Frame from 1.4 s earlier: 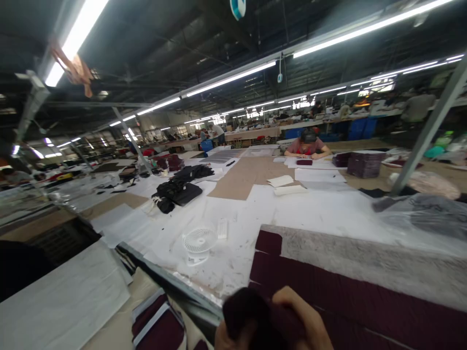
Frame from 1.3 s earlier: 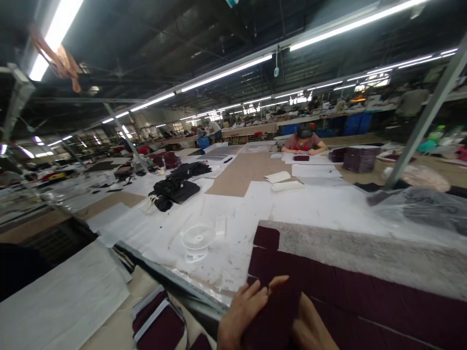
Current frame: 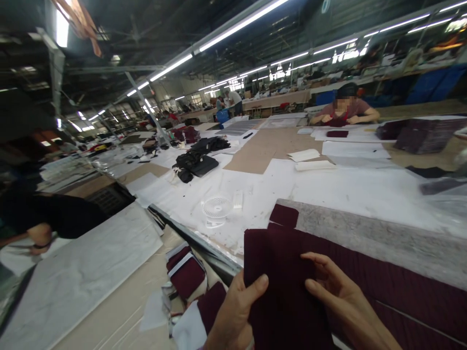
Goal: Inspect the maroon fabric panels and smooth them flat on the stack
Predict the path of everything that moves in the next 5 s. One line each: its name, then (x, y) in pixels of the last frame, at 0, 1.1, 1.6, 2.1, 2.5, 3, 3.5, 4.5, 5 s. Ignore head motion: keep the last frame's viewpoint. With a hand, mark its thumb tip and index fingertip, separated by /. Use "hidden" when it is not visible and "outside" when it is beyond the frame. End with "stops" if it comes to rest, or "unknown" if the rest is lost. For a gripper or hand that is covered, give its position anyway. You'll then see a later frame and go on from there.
stack of maroon fabric panels: (283, 292) (285, 299) (282, 296) (276, 289) (278, 291) (273, 283) stops
left hand: (271, 277)/(270, 250) (274, 281)/(272, 256) (274, 286)/(279, 268) (267, 273)/(267, 254) (272, 282)/(276, 264) (263, 271)/(264, 250) stops
right hand: (305, 274)/(299, 257) (303, 278)/(302, 256) (302, 280)/(297, 261) (300, 274)/(295, 255) (299, 280)/(295, 265) (291, 275)/(285, 276) (287, 277)/(284, 276) (289, 271)/(280, 267) (284, 272)/(276, 260)

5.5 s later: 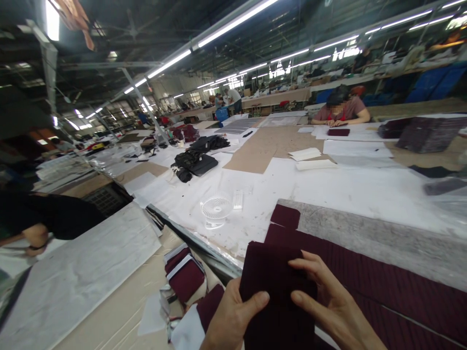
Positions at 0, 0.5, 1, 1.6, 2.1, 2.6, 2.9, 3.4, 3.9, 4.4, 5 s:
stack of maroon fabric panels: (279, 297) (283, 293) (267, 282) (268, 285) (270, 294) (265, 287) (265, 287) (267, 294) (262, 283) (263, 282) (264, 293)
left hand: (272, 292)/(278, 273) (280, 292)/(284, 276) (259, 269)/(257, 247) (260, 275)/(257, 253) (266, 292)/(271, 275) (260, 284)/(259, 263) (259, 280)/(258, 261) (262, 295)/(268, 277) (254, 281)/(258, 273) (255, 283)/(258, 267) (259, 298)/(269, 283)
right hand: (292, 288)/(289, 267) (289, 286)/(287, 270) (283, 284)/(279, 288) (284, 281)/(288, 295) (290, 280)/(287, 258) (283, 284)/(272, 274) (282, 285)/(272, 275) (297, 284)/(287, 253) (283, 286)/(269, 272) (281, 282)/(270, 267) (299, 290)/(285, 253)

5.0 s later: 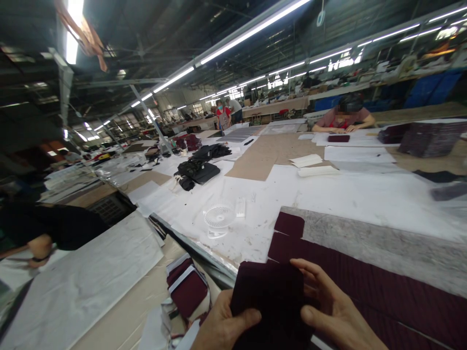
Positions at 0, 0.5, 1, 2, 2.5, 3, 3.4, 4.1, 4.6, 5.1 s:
stack of maroon fabric panels: (270, 306) (266, 293) (268, 292) (281, 293) (279, 300) (294, 301) (336, 294) (322, 236) (302, 225) (304, 228)
left hand: (265, 312)/(274, 296) (259, 290)/(263, 276) (262, 292)/(266, 277) (265, 274)/(267, 262) (261, 284)/(265, 271) (279, 283)/(275, 266) (262, 245)/(264, 238) (281, 251)/(277, 238) unknown
right hand: (305, 303)/(289, 264) (283, 294)/(269, 276) (282, 288)/(273, 270) (286, 280)/(287, 268) (293, 288)/(290, 259) (303, 280)/(296, 271) (339, 274)/(339, 268) (317, 223)/(316, 227) (294, 218)/(296, 219) (296, 218)/(298, 218)

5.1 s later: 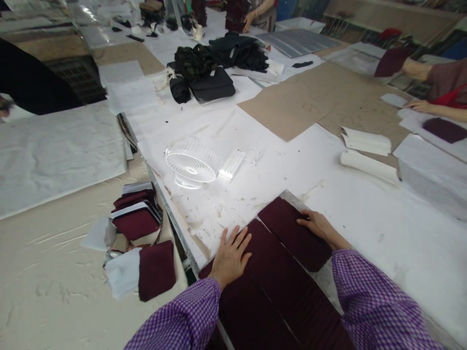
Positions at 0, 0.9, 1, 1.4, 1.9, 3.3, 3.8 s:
right hand: (296, 218)/(297, 218) (294, 217)/(297, 219) (293, 218)/(296, 220) (293, 216)/(296, 218) (294, 218)/(296, 212) (269, 218)/(273, 204) (288, 223)/(298, 210)

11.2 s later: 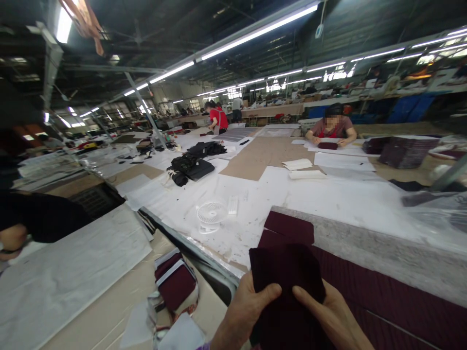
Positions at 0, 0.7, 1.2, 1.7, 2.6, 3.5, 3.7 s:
stack of maroon fabric panels: (287, 296) (287, 297) (281, 295) (280, 297) (275, 288) (276, 290) (272, 291)
left hand: (281, 282)/(283, 269) (276, 279)/(275, 263) (267, 276)/(271, 263) (268, 281)/(277, 266) (264, 278)/(270, 260) (268, 281)/(271, 261) (266, 279)/(266, 260)
right hand: (292, 283)/(290, 283) (287, 271)/(286, 267) (300, 278)/(296, 262) (297, 286)/(295, 275) (287, 285)/(276, 277) (284, 283)/(276, 274) (286, 282)/(285, 272)

